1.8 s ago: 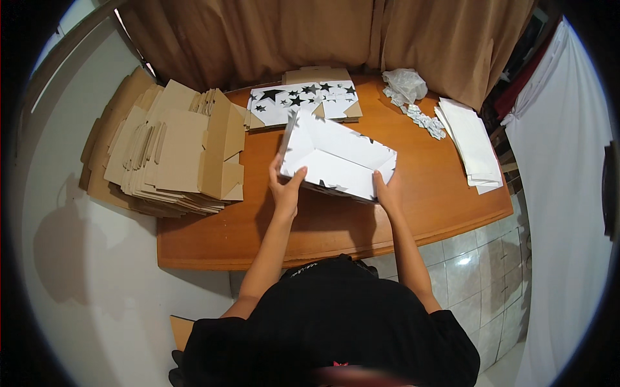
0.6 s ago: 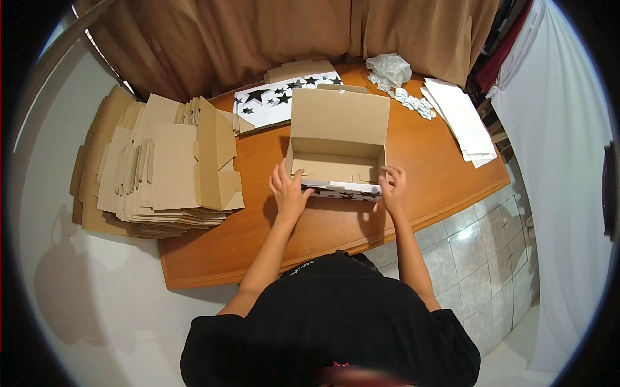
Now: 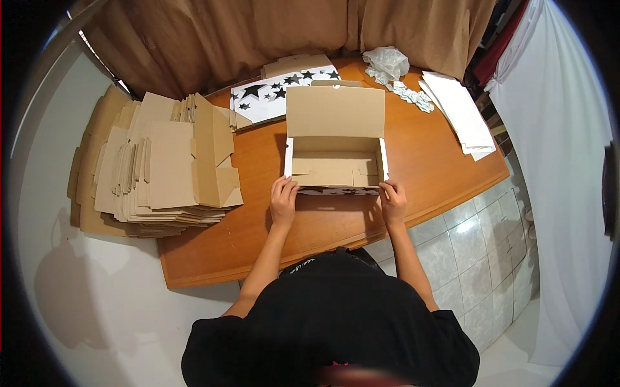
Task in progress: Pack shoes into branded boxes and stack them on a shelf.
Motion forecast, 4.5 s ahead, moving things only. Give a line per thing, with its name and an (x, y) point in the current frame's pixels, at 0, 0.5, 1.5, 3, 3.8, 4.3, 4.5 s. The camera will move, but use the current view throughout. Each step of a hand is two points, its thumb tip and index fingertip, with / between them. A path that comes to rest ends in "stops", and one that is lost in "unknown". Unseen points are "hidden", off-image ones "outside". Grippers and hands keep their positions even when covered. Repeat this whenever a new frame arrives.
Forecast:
white shoebox with black stars: (336, 160) (337, 159) (369, 144) (398, 140) (403, 147) stops
white tissue paper sheet: (459, 112) (459, 112) (459, 112) (477, 102) (403, 126) (406, 129) (399, 125)
left hand: (295, 187)/(294, 182) (298, 177)/(290, 170) (338, 158)/(325, 150) (411, 172)/(413, 166) (368, 148)/(357, 138) (393, 150)/(388, 141) (405, 161)/(393, 161)
right hand: (381, 188)/(382, 184) (381, 179)/(389, 170) (412, 155)/(413, 153) (475, 104)/(475, 107) (401, 143)/(403, 134) (401, 131)/(400, 111) (399, 133)/(398, 112)

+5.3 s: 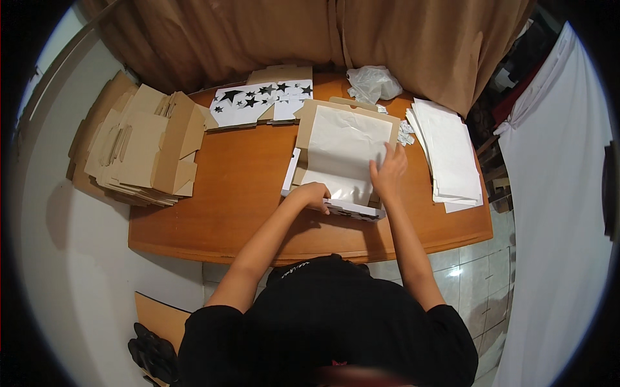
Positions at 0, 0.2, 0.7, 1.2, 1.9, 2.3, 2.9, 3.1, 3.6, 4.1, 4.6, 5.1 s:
white shoebox with black stars: (337, 178) (337, 178) (273, 193) (251, 193) stops
white tissue paper sheet: (344, 157) (271, 154) stops
black sandal with patterned strap: hidden hidden hidden hidden (159, 375) (159, 375) (161, 379) (154, 380) (122, 322) (213, 196) (254, 175) (270, 183)
black sandal with patterned strap: hidden hidden hidden hidden outside (182, 386) outside outside (149, 357) (178, 262) (178, 208) (192, 170)
left hand: (326, 217)/(327, 204) (319, 215)/(318, 206) (265, 223)/(260, 211) (221, 305)/(212, 294) outside outside outside outside (159, 381)/(154, 376) (168, 294)/(164, 286) (164, 248)/(162, 240) (168, 202)/(168, 194)
right hand: (373, 163)/(388, 144) (369, 169)/(386, 152) (313, 177)/(326, 155) (211, 273)/(205, 260) (193, 378)/(184, 376) (170, 385)/(160, 382) (164, 386)/(153, 375) outside/(151, 378) (122, 331)/(122, 326) (216, 197)/(224, 191) (270, 174)/(272, 180) (283, 182)/(285, 189)

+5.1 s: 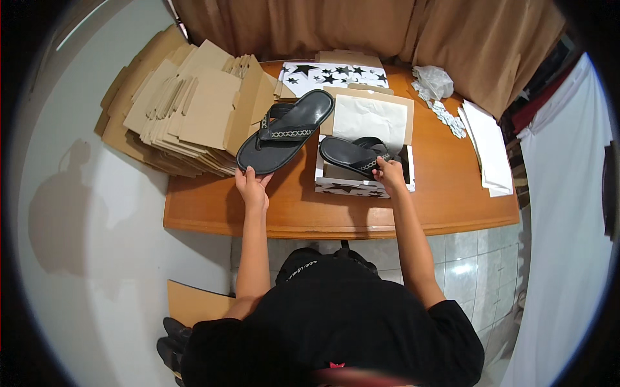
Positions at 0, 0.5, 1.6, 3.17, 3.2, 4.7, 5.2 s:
black sandal with patterned strap: (359, 157) (361, 162) (368, 170) (399, 167) (399, 167) hidden hidden
black sandal with patterned strap: (286, 133) (288, 142) (286, 138) (355, 169) (355, 169) (359, 174) (359, 175)
left hand: (249, 166)/(247, 157) (256, 171)/(252, 164) (260, 167)/(254, 162) (332, 161)/(327, 152) (332, 164)/(325, 151) (326, 173)/(314, 152) (326, 168)/(315, 152)
right hand: (376, 157)/(377, 163) (369, 163)/(378, 166) (331, 181)/(329, 159) (353, 181)/(349, 139) (351, 181)/(345, 141) (341, 185)/(332, 146) (342, 181)/(332, 149)

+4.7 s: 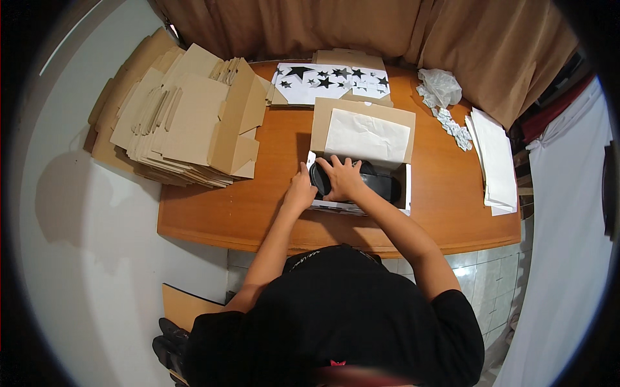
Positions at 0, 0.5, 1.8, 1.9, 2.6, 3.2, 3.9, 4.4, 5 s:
white shoebox with black stars: (360, 176) (361, 177) (359, 173) (363, 172) (380, 160) (386, 158) (387, 156) (382, 169) (382, 169)
white tissue paper sheet: (367, 138) (367, 138) (367, 138) (367, 138) (367, 138) (367, 138) (367, 138) (393, 131) (386, 143)
small white silica gel packet: hidden hidden hidden hidden hidden (446, 130) (429, 132) (410, 149) (383, 173)
left hand: (312, 186)/(301, 163) (311, 182)/(302, 164) (317, 204)/(317, 200) (320, 201)/(320, 196) (340, 170)/(339, 154) (346, 169)/(347, 159) (382, 193)/(382, 183) (377, 198)/(373, 185) (355, 140)/(347, 118)
right hand: (327, 200)/(319, 159) (329, 195)/(320, 161) (407, 172)/(413, 163) (411, 171)/(417, 163) (428, 162)/(428, 155) (444, 135)/(447, 125) (428, 137)/(428, 131) (413, 139)/(426, 121) (412, 162)/(413, 159)

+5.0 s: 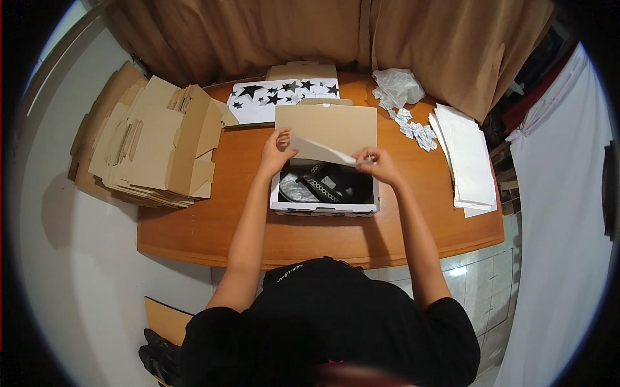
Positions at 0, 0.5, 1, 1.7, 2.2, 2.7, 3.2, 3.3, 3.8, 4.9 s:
white tissue paper sheet: (324, 152) (328, 182) (323, 183) (324, 188) hidden hidden hidden hidden hidden hidden
left hand: (297, 153)/(289, 132) (310, 190)/(311, 184) (319, 213)/(312, 203) (299, 215)/(298, 213) (319, 228)/(316, 210) (313, 232)/(321, 216) (311, 228)/(323, 216) (311, 227)/(322, 215) stops
right hand: (358, 168)/(359, 165) (340, 193)/(343, 188) (337, 180)/(341, 171) (385, 170)/(383, 159) (358, 209)/(368, 190) (350, 206)/(352, 192) (349, 209)/(352, 193) (345, 209)/(349, 193) (322, 201)/(321, 195) (345, 210)/(345, 202)

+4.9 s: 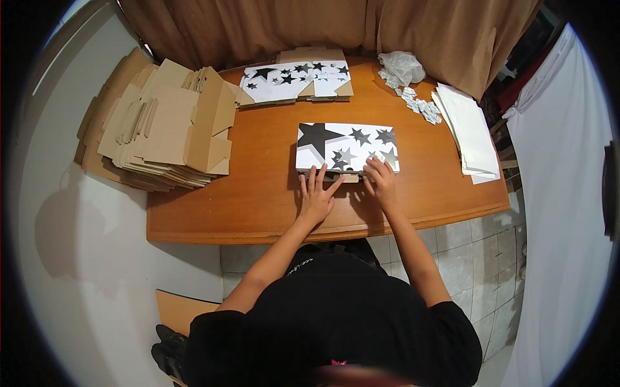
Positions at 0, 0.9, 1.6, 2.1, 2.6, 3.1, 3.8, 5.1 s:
white shoebox with black stars: (347, 152) (347, 151) (343, 151) (333, 174) (317, 189) (264, 280) (227, 385) hidden
left hand: (333, 197)/(344, 177) (335, 195)/(344, 174) (334, 193)/(342, 170) (325, 197)/(306, 179) (316, 229)/(305, 222) (299, 316)/(284, 305) outside unknown
right hand: (367, 177)/(366, 168) (354, 176)/(353, 172) (366, 141)/(374, 128) (363, 179)/(376, 175) (348, 209)/(341, 188) (318, 287)/(286, 252) (261, 380)/(229, 379) unknown

